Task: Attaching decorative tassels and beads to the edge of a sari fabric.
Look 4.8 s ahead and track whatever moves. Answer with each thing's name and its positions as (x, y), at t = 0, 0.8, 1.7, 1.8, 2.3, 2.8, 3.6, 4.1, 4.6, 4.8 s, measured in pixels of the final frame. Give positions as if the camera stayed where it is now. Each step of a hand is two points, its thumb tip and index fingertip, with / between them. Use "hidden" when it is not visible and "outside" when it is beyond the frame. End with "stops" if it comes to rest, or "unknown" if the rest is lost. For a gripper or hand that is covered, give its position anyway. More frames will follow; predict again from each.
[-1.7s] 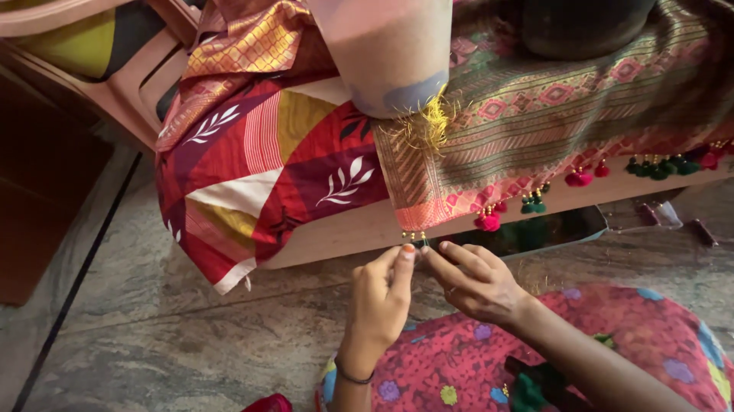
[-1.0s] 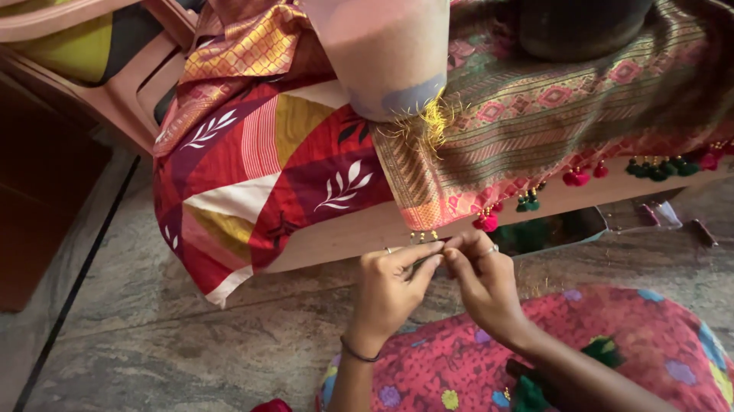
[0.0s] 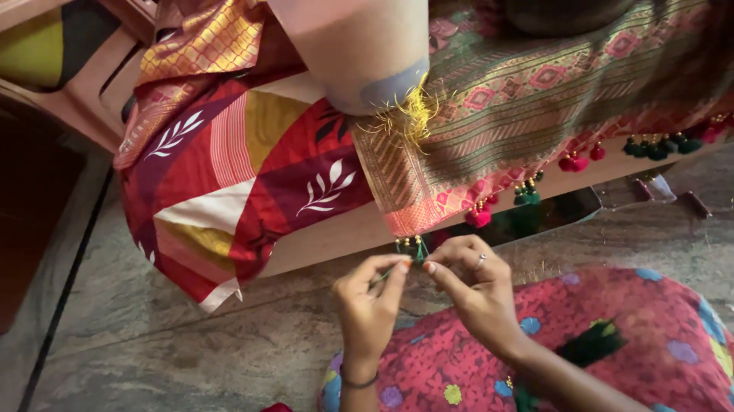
black-handled scissors: hidden hidden hidden hidden outside (514, 283) outside outside stops
sewing needle: hidden hidden hidden hidden hidden hidden hidden (508, 354) (533, 341) (542, 336)
left hand: (404, 265)/(405, 260) (407, 261)/(409, 262) (412, 258)/(419, 254) (405, 260)/(411, 255) (393, 259)/(398, 258) (392, 261)/(396, 262) (414, 275)/(410, 271) (444, 291)/(446, 302) (471, 321)/(474, 331) (444, 320)/(450, 328)
right hand: (434, 267)/(433, 262) (424, 237)/(423, 245) outside outside outside (551, 348)/(561, 308) outside (525, 361)/(513, 358) (508, 378)/(490, 359) (518, 383)/(506, 382)

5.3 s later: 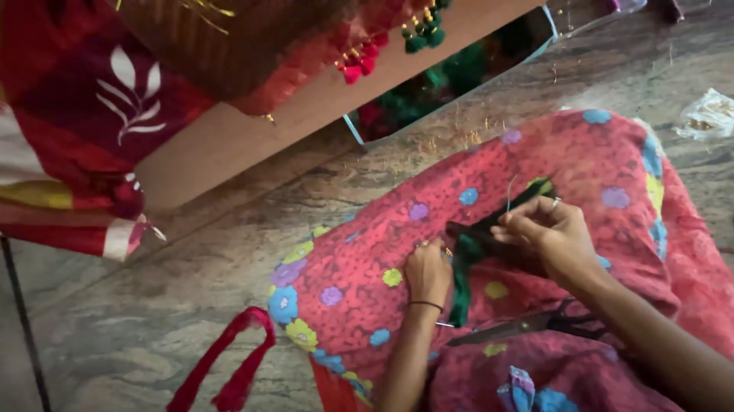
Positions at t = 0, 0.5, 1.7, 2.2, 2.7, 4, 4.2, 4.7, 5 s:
sewing needle: (508, 204) hidden (385, 227) (382, 226) (386, 227) (374, 240) stops
small gold beads: (447, 252) hidden (372, 214) (368, 213) (376, 220) (371, 236) stops
left hand: (442, 251)/(441, 247) (443, 254)/(442, 253) (373, 221)/(373, 212) (366, 219)/(364, 209) (372, 223)/(373, 213) (358, 233)/(369, 223) (359, 231)/(368, 224) (357, 232)/(364, 225) (359, 231)/(361, 225)
right hand: (511, 216)/(510, 219) (510, 226)/(508, 228) (408, 242)/(408, 236) (401, 240)/(404, 237) (399, 237)/(403, 231) (390, 250)/(387, 243) stops

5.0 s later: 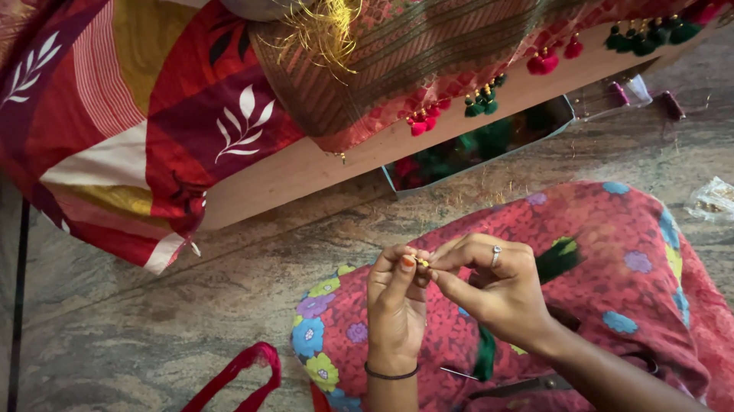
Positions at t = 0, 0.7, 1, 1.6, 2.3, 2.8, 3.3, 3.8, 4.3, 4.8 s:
sewing needle: (427, 265) (381, 187) (369, 191) (359, 191) (360, 193) hidden hidden hidden hidden (369, 227)
small gold beads: (422, 263) (384, 188) (370, 192) (361, 192) (361, 193) (349, 188) hidden hidden hidden (365, 238)
left hand: (407, 259)/(408, 254) (331, 176)/(337, 166) (335, 180)/(341, 169) (334, 184)/(342, 177) (334, 187)/(343, 178) (334, 187)/(343, 176) (366, 209)/(371, 198) (362, 212)/(371, 202) (365, 213)/(369, 205) (369, 249)/(359, 249)
right hand: (438, 277)/(440, 271) (394, 198)/(392, 193) (380, 201)/(377, 194) (371, 200)/(367, 195) (370, 203)/(366, 197) (367, 184)/(367, 168) (374, 204)/(374, 196) (405, 245)/(403, 246) (417, 218)/(411, 214) (390, 200)/(375, 201)

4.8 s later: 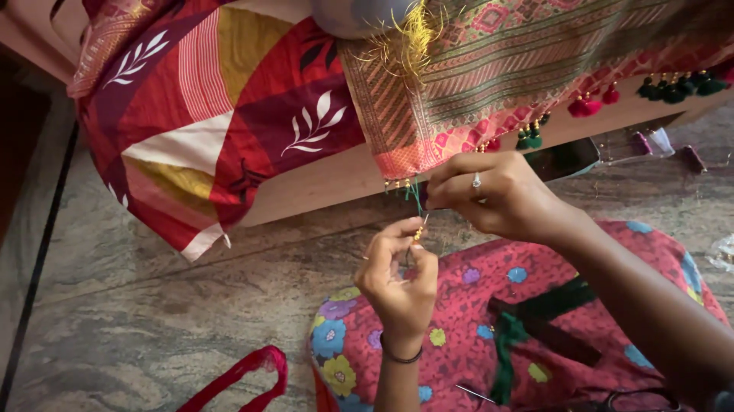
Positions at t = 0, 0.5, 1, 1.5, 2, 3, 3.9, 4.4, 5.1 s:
sewing needle: (423, 225) (418, 227) (417, 231) (420, 229) (423, 230) (406, 225) hidden hidden hidden
left hand: (420, 245)/(412, 244) (416, 245)/(408, 244) (414, 249)/(408, 245) (414, 250)/(409, 245) (418, 250)/(413, 242) (405, 223)/(412, 223) (389, 207)/(412, 212) (399, 212)/(414, 212) (426, 208)/(424, 201)
right hand: (447, 202)/(435, 201) (435, 219)/(426, 215) (432, 221)/(424, 219) (441, 214)/(430, 213) (439, 221)/(432, 221) (427, 217)/(416, 214) (431, 229)/(416, 224) (445, 226)/(424, 213) (439, 193)/(437, 191)

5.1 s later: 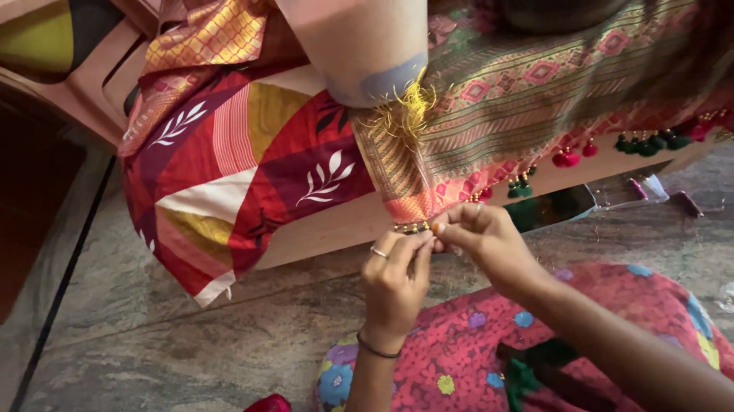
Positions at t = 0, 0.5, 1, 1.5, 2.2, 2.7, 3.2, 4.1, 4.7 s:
left hand: (429, 241)/(427, 235) (415, 236)/(418, 237) (403, 252)/(401, 249) (401, 251)/(404, 257) (412, 234)/(419, 240) (432, 241)/(430, 235) (423, 243)/(425, 242) (419, 256)/(421, 259) (420, 228)/(428, 224)
right hand: (442, 228)/(439, 226) (433, 238)/(427, 232) (434, 246)/(430, 246) (436, 243)/(433, 242) (438, 266)/(421, 254) (446, 228)/(442, 229) (438, 253)/(439, 239) (427, 225)/(424, 230) (468, 288)/(466, 268)

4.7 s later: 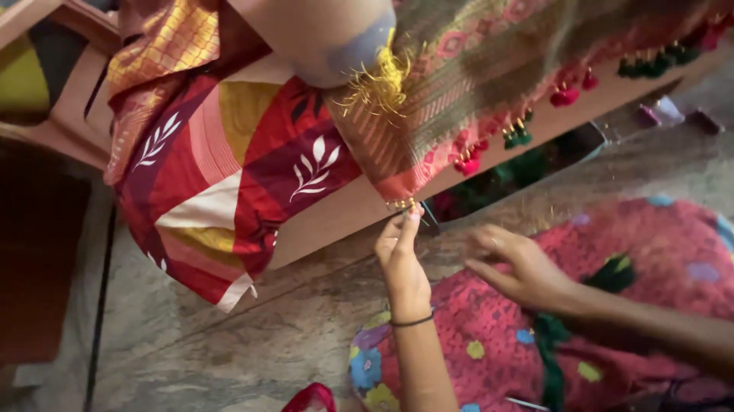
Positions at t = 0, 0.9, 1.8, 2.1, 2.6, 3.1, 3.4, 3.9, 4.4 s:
black-handled scissors: hidden hidden (535, 239) (637, 354) (645, 389) stops
green thread spool: hidden hidden hidden hidden outside outside outside outside (690, 233)
sewing needle: hidden hidden hidden (408, 274) (500, 301) (587, 308) (619, 297) hidden hidden
left hand: (410, 215)/(417, 209) (398, 229)/(402, 226) (399, 233)/(404, 232) (391, 230)/(387, 225) (470, 254)/(482, 246) (561, 263)/(580, 267) (569, 247)/(573, 240) (495, 270)/(497, 264) (616, 261)/(618, 239)

